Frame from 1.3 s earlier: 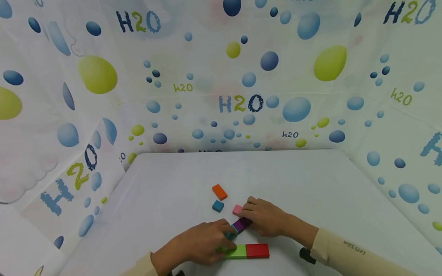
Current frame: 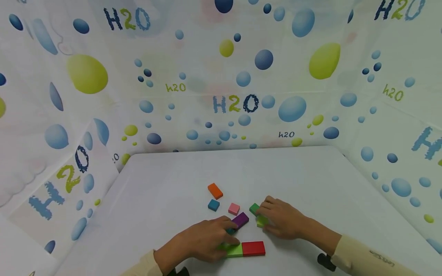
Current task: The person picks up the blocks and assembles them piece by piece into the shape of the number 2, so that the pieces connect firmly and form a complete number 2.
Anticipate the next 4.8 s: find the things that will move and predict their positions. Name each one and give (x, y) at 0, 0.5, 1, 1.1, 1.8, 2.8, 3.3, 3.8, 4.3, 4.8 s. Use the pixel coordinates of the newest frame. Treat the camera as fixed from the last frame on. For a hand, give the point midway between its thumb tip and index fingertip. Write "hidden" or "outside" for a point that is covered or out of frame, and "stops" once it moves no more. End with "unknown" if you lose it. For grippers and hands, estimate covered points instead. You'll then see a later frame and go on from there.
small lime green square block: (261, 222) (262, 222) (263, 221) (264, 221) (263, 221) (261, 218) (259, 217) (257, 215) stops
right hand: (254, 222) (256, 223) (258, 223) (258, 222) (258, 220) (256, 218) (254, 216) (252, 215) stops

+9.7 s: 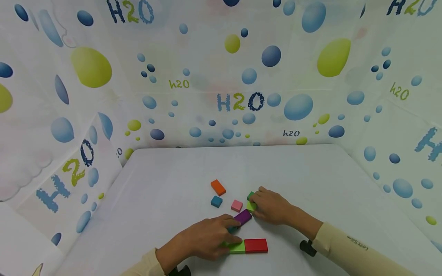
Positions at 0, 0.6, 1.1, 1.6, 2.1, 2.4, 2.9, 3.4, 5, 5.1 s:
right hand: (246, 209) (246, 207) (246, 200) (247, 196) (248, 195) stops

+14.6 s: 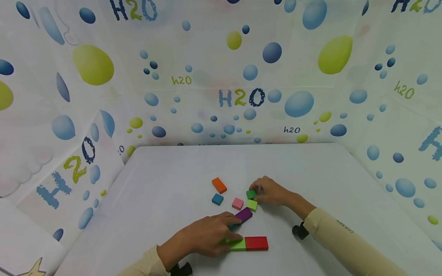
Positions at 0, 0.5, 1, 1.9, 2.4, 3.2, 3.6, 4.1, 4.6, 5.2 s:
right hand: (247, 196) (247, 196) (247, 196) (251, 191) (250, 186) (239, 185) (233, 188) (229, 189) (226, 190) (222, 193)

